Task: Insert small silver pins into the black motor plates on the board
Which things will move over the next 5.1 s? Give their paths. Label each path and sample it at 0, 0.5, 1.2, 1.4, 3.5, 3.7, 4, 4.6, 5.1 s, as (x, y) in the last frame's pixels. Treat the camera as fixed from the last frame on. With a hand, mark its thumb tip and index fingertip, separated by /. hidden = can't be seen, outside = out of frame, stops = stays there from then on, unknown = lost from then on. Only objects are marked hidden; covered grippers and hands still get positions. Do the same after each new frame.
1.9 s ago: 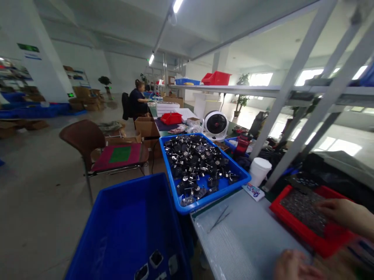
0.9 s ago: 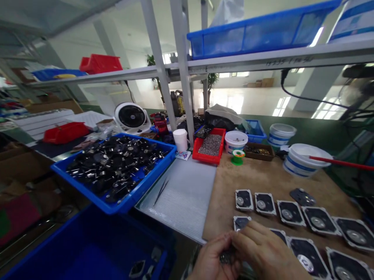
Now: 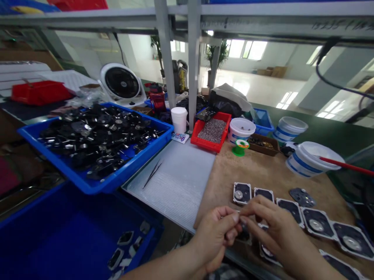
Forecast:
handful of small silver pins: (223, 215) (224, 201) (223, 200) (222, 199) (227, 204) (227, 206) (227, 211) (226, 222) (238, 229)
left hand: (241, 214)/(238, 219) (227, 187)/(237, 189) (222, 182)/(235, 187) (222, 182)/(232, 184) (232, 190)/(237, 191) unknown
right hand: (245, 215)/(243, 221) (241, 183)/(240, 185) (239, 187)/(234, 182) (231, 197)/(224, 193) unknown

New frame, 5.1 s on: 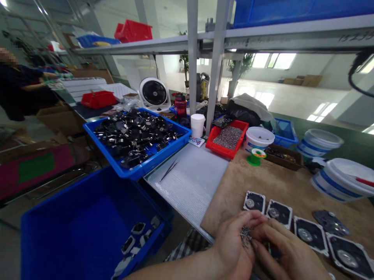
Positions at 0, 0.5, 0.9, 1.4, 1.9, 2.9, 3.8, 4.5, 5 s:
handful of small silver pins: (245, 234) (256, 241) (261, 236) (267, 230) (270, 223) (273, 224) (264, 227) hidden hidden
left hand: (249, 214)/(260, 215) (267, 226)/(273, 224) (279, 232)/(275, 241) (275, 213)/(283, 223) (270, 205)/(282, 211) (267, 202)/(283, 211) (261, 206)/(277, 212) (290, 226)/(304, 235) (281, 234)/(282, 216)
right hand: (258, 241)/(255, 247) (275, 231)/(265, 225) (282, 239)/(279, 242) (287, 215)/(286, 218) (279, 201)/(279, 205) (278, 199)/(280, 206) (285, 229)/(274, 221) (290, 204)/(291, 207) (287, 209)/(289, 215)

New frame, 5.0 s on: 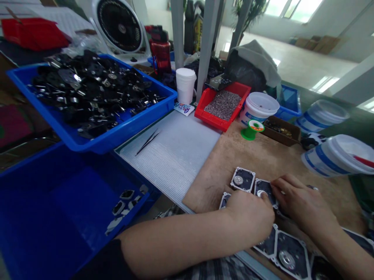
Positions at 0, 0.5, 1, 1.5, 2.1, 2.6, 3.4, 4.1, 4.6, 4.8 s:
handful of small silver pins: hidden hidden hidden hidden (289, 246) hidden hidden hidden (300, 260) hidden
left hand: (264, 212)/(268, 193) (263, 211)/(266, 191) (264, 212)/(266, 191) (276, 206)/(281, 204) (292, 225)/(309, 237) (290, 223)/(290, 217) (292, 228)/(289, 206) (291, 208)/(311, 225) (320, 239)/(320, 250) (337, 258)/(311, 253)
right hand: (274, 186)/(274, 190) (274, 183)/(272, 186) (258, 178)/(261, 181) (295, 183)/(288, 176) (320, 263)/(301, 246) (296, 194)/(291, 194) (293, 203)/(284, 204) (317, 267)/(299, 242) (319, 253)/(319, 255) (328, 261)/(329, 263)

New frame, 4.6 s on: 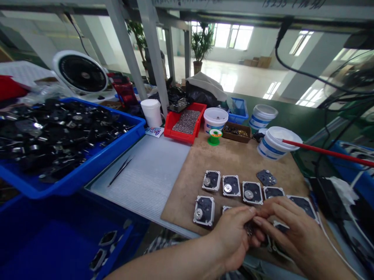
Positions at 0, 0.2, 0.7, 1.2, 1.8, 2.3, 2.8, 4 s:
left hand: (258, 208)/(262, 217) (264, 216)/(256, 222) (251, 206)/(254, 195) (254, 211)/(252, 193) (257, 202)/(261, 199) (268, 210)/(287, 223) (300, 229)/(287, 236) (280, 218)/(276, 198)
right hand: (258, 219)/(261, 221) (262, 221)/(265, 224) (260, 181)/(262, 183) (256, 186)/(259, 188) (270, 187)/(266, 184) (282, 243)/(271, 234) (306, 244)/(297, 233) (272, 189)/(269, 190)

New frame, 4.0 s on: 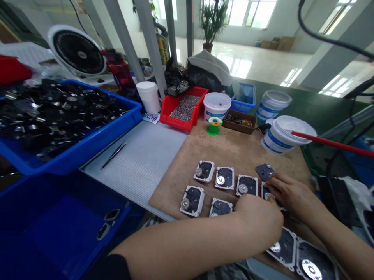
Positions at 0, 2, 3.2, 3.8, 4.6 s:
left hand: (273, 217)/(273, 196) (273, 214)/(276, 211) unknown
right hand: (270, 186)/(266, 186) (290, 188)/(288, 189) (282, 185)/(278, 189) (287, 221)/(287, 219) (301, 192)/(297, 193)

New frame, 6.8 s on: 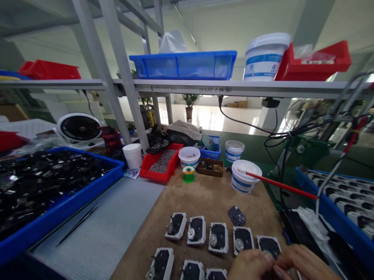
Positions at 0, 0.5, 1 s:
left hand: (280, 253)/(273, 273) (276, 258)/(278, 275) outside/(272, 255)

